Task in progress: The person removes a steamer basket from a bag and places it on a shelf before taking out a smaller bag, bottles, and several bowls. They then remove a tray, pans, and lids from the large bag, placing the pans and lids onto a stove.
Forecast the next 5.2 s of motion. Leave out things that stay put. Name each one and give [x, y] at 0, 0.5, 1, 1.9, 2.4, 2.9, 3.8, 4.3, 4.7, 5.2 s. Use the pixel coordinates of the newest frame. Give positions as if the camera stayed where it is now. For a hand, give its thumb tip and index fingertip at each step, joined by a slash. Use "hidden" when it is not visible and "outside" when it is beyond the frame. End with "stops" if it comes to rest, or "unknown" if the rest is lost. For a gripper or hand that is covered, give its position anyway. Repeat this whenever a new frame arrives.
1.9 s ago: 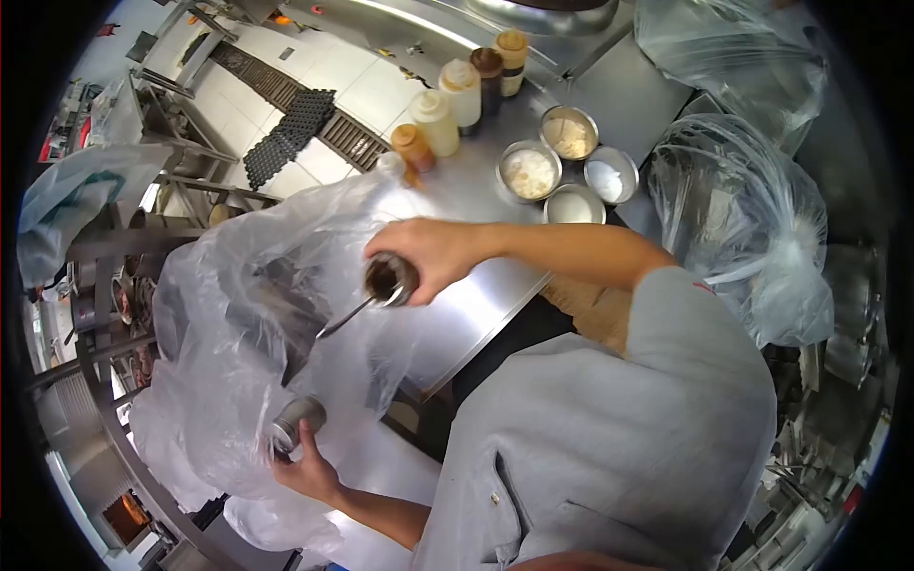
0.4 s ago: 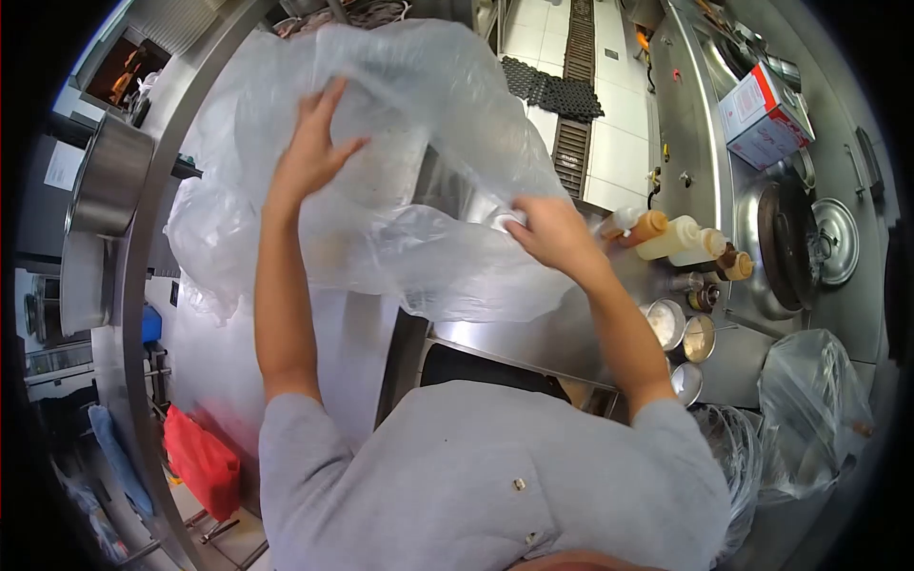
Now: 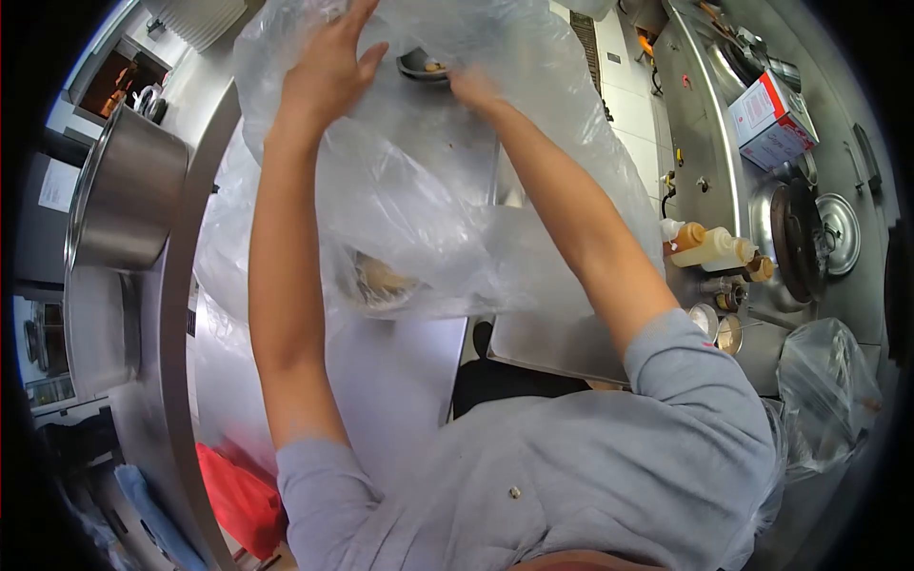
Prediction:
large clear plastic bag: [428, 164] [434, 163] [448, 183] [429, 205] [364, 220] stops
steel bowl with ginger pieces: [426, 63] [473, 174] [662, 298] [671, 282] stops
rectangular metal tray: hidden hidden hidden [441, 190] [577, 337] [556, 452] [533, 460] [520, 464] [385, 447] [322, 431]
left hand: [386, 54]/outside [382, 69]/[370, 5] [445, 137]/[445, 69] [307, 315]/[312, 318] [374, 436]/[347, 425] [431, 466]/[406, 460] [430, 470]/[413, 462] [414, 547]/[426, 537] [376, 541]/[380, 539] [327, 519]/[321, 522]
right hand: [441, 80]/[453, 67] [522, 166]/[522, 163] [661, 321]/[665, 318] [492, 191]/[490, 203] [712, 356]/[700, 335] [592, 448]/[599, 438] [577, 499]/[575, 494] [583, 521]/[579, 509] [472, 492]/[467, 488] [515, 433]/[513, 432]

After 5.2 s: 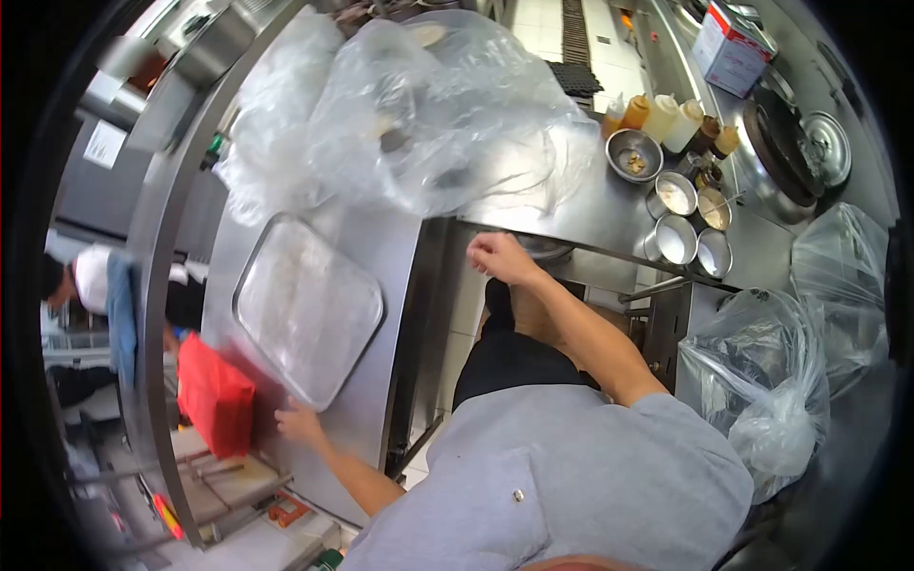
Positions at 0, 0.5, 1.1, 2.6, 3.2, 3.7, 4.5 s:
large clear plastic bag: [443, 114] [423, 101] [410, 98] [467, 104] [418, 112] [424, 123] [459, 117]
steel bowl of yellow batter: [378, 128] [378, 128] [370, 124] [760, 238] [757, 230] stops
steel bowl of white powder with spoon: hidden [406, 70] hidden hidden hidden [431, 109] [620, 214]
left hand: [289, 399]/[284, 407] [412, 161]/[393, 163] [322, 126]/[311, 143] [352, 43]/[355, 40] [392, 110]/[394, 118] [347, 122]/[347, 125] [525, 195]/[530, 200]
right hand: [470, 251]/[471, 257] [412, 48]/[410, 40] [387, 116]/[394, 121] [749, 259]/[753, 268] [427, 105]/[427, 106] [461, 99]/[458, 98] [634, 236]/[642, 241]

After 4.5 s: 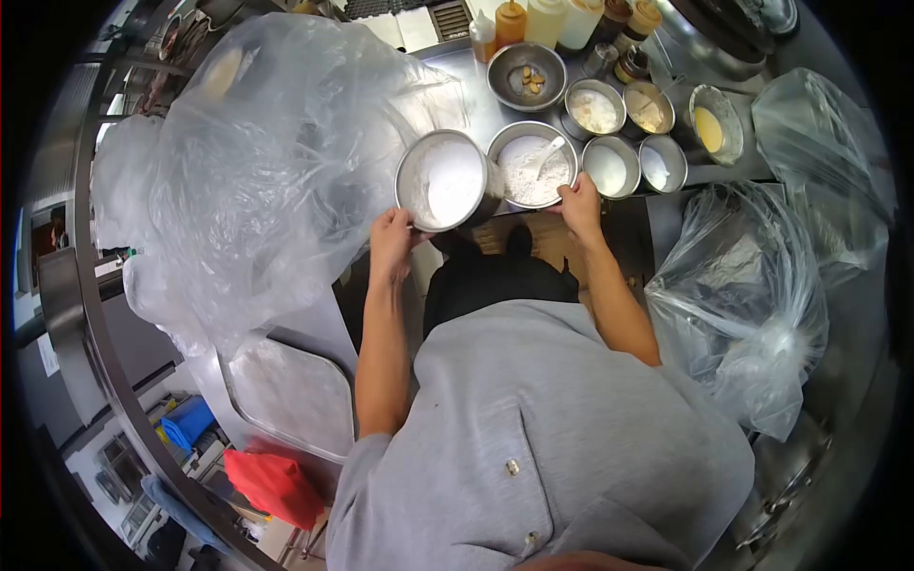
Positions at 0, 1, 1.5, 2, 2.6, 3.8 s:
large clear plastic bag: [293, 171] [257, 167] [184, 187] [183, 190] [256, 147] [171, 178]
steel bowl of white granules: [444, 180] [373, 208] stops
steel bowl of white powder with spoon: [533, 166] [456, 178] [451, 189] stops
steel bowl of beige crumbs: [223, 73] [223, 73] [223, 73] [223, 73] [230, 82] [381, 120]
left hand: [409, 212]/[418, 212] [216, 237]/[209, 222] [163, 247]/[151, 225] [196, 229]/[179, 214] [210, 137]/[191, 132] [45, 237]/[69, 175]
right hand: [558, 186]/[569, 190] [485, 163]/[481, 158] [326, 174]/[325, 163] [167, 65]/[159, 59] [243, 71]/[243, 70] [412, 109]/[413, 115]

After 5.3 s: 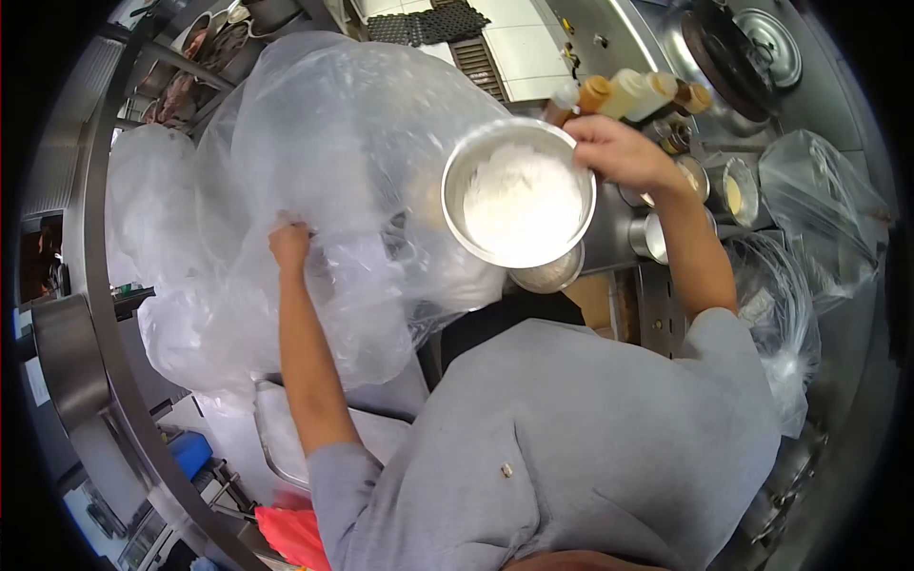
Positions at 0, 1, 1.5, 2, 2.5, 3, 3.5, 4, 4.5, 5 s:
large clear plastic bag: [350, 200] [352, 374] [445, 539] outside [391, 549] [182, 304] [183, 268] stops
steel bowl of white flour: [518, 194] [525, 172] stops
large clear plastic bag of cookware: [774, 321] [774, 321] [774, 321] [774, 321] [774, 321] [774, 321] [774, 321] [774, 321] [774, 321] [760, 357]
left hand: [301, 220]/[288, 216] [273, 530]/[275, 520] outside [517, 570]/outside [353, 537]/[336, 543] [174, 357]/[177, 359] [202, 327]/[193, 329] [272, 397]/[240, 381] [506, 411]/[503, 389] [767, 418]/[772, 407]
right hand: [573, 161]/[560, 164] [559, 178]/[559, 178] [461, 476]/[413, 449] [474, 565]/[460, 564] [435, 540]/[403, 541] [461, 294]/[451, 278] [505, 295]/[505, 281] [563, 388]/[568, 379] [648, 431]/[652, 423] [725, 407]/[727, 403]

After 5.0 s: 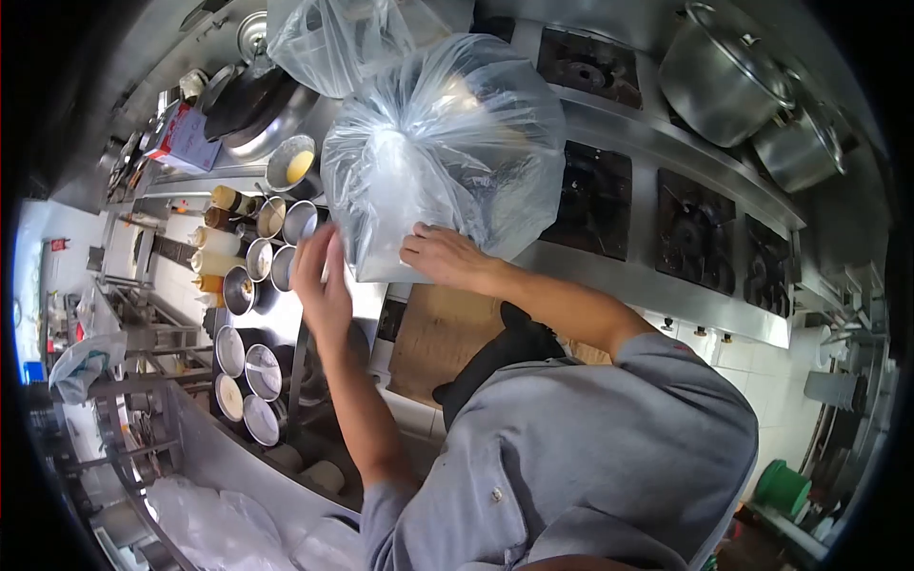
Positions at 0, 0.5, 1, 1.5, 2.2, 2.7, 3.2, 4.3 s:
left hand: [337, 239]/[333, 226] [394, 144]/[392, 140] [374, 122]/[374, 115] [354, 116]/[348, 113] [345, 99]/[350, 89] [287, 147]/[299, 151] [461, 223]/[437, 213] [222, 277]/[230, 262]
right hand: [420, 260]/[412, 257] [424, 151]/[434, 140] [424, 178]/[425, 172] [417, 185]/[419, 184] [428, 190]/[421, 182] [427, 132]/[407, 123] [443, 169]/[432, 138] outside

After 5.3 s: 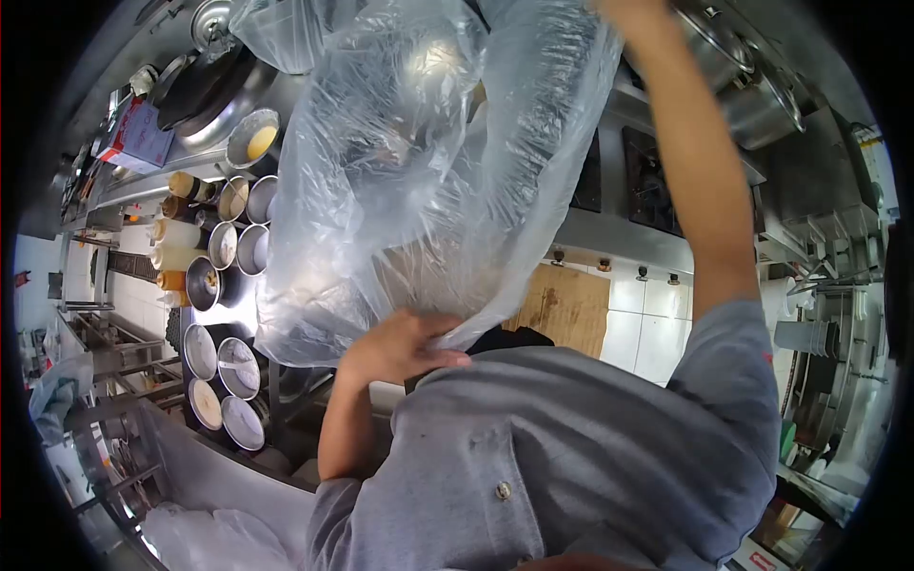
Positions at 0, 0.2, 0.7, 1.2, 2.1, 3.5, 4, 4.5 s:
large clear plastic bag of cookware: [421, 186] [437, 190] [442, 192] [393, 186] [380, 154] [342, 133] [391, 114] [420, 125]
left hand: [466, 359]/[457, 338] [427, 256]/[416, 238] [327, 94]/[279, 57] [294, 86]/[260, 39] [280, 210]/[265, 179] [209, 211]/[220, 217] [354, 187]/[338, 183] [371, 197]/[363, 187]
right hand: outside [467, 140]/[466, 132] [550, 155]/[554, 135] [448, 180]/[434, 163] [343, 134]/[351, 127] [349, 89]/[362, 77] [353, 80]/[376, 63] [447, 118]/[440, 112]

